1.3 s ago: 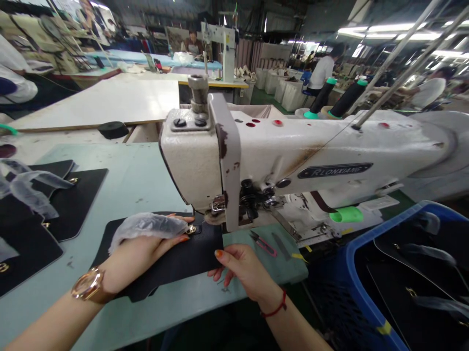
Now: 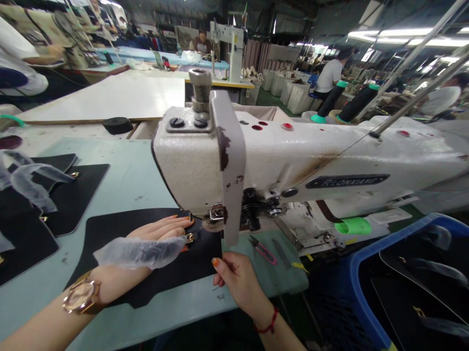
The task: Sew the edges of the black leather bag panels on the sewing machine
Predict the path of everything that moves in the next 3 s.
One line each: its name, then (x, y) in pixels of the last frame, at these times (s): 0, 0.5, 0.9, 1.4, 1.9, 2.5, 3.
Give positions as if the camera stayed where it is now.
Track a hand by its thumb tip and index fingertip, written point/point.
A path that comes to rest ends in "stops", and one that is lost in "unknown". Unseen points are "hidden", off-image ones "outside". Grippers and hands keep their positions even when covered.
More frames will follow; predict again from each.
black leather bag panel with plastic-wrapped handle: (150, 257) (158, 252) (162, 248) (170, 239) (163, 239) (162, 246) (162, 239)
left hand: (182, 246)/(189, 232) (184, 234)/(189, 219) (188, 222)/(180, 225) (195, 270)/(190, 277) (208, 234)/(200, 261) (212, 235)/(205, 255) (213, 227)/(200, 247)
right hand: (214, 257)/(218, 278) (213, 247)/(218, 271) (214, 237)/(219, 261) (211, 232)/(217, 256) (217, 234)/(213, 254) (218, 237)/(218, 250) (217, 265)/(212, 277)

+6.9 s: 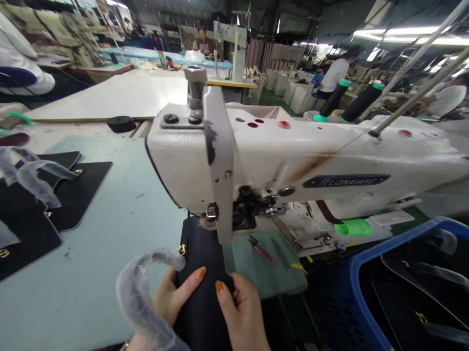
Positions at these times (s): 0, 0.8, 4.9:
black leather bag panel with plastic-wrapped handle: (204, 288) (203, 277) hidden
left hand: (203, 263)/(196, 260) (203, 236)/(200, 227) unknown
right hand: (219, 280)/(217, 298) (215, 247)/(211, 261) unknown

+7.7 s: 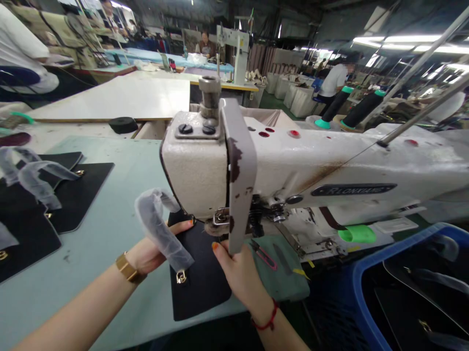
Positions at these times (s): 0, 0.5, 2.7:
black leather bag panel with plastic-wrapped handle: (198, 252) (203, 256) (198, 237)
left hand: (196, 223)/(193, 224) (205, 252)/(202, 241) (201, 193)/(200, 184)
right hand: (217, 242)/(226, 263) (229, 235)/(245, 248) (216, 244)/(213, 258)

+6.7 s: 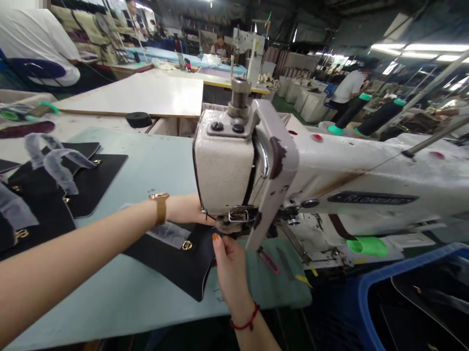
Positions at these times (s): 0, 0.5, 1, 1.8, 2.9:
black leather bag panel with plastic-wrapped handle: (176, 249) (181, 278) (181, 269) (149, 270) (162, 253)
right hand: (217, 234)/(220, 255) (224, 238)/(228, 253) (227, 256)/(236, 275) (226, 255)/(229, 275) (225, 240)/(220, 249)

